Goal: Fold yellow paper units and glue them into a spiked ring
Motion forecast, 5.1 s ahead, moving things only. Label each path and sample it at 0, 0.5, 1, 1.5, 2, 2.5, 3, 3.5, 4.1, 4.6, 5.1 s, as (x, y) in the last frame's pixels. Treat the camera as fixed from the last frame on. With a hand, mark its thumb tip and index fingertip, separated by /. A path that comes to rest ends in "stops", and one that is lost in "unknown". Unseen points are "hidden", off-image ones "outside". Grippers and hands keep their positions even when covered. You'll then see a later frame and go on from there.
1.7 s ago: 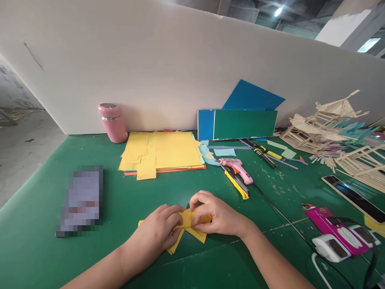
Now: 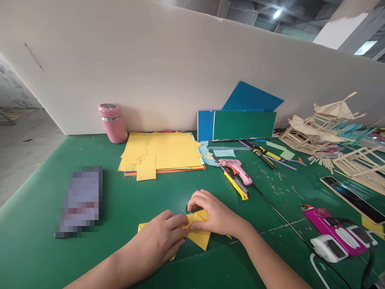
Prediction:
yellow spiked paper ring: (190, 225) (189, 226) (188, 228) (186, 226) (190, 224) (186, 229) (180, 227) (175, 190) (174, 180) (172, 144) (168, 143)
left hand: (183, 237)/(191, 238) (182, 241)/(185, 246) (179, 236)/(189, 241) (175, 234)/(188, 234) (178, 226)/(188, 227) (179, 227)/(177, 228) (167, 184)/(169, 189) (143, 172)/(148, 174) (162, 181)/(157, 168) (164, 149)/(161, 142) (152, 139)/(148, 130)
right hand: (188, 228)/(191, 216) (194, 213)/(196, 217) (187, 221)/(194, 216) (191, 213)/(197, 213) (199, 200)/(197, 201) (202, 226)/(205, 221) (209, 189)/(187, 191) (211, 181)/(204, 171) (211, 179)/(208, 169) (210, 183)/(200, 172) (208, 193)/(194, 185)

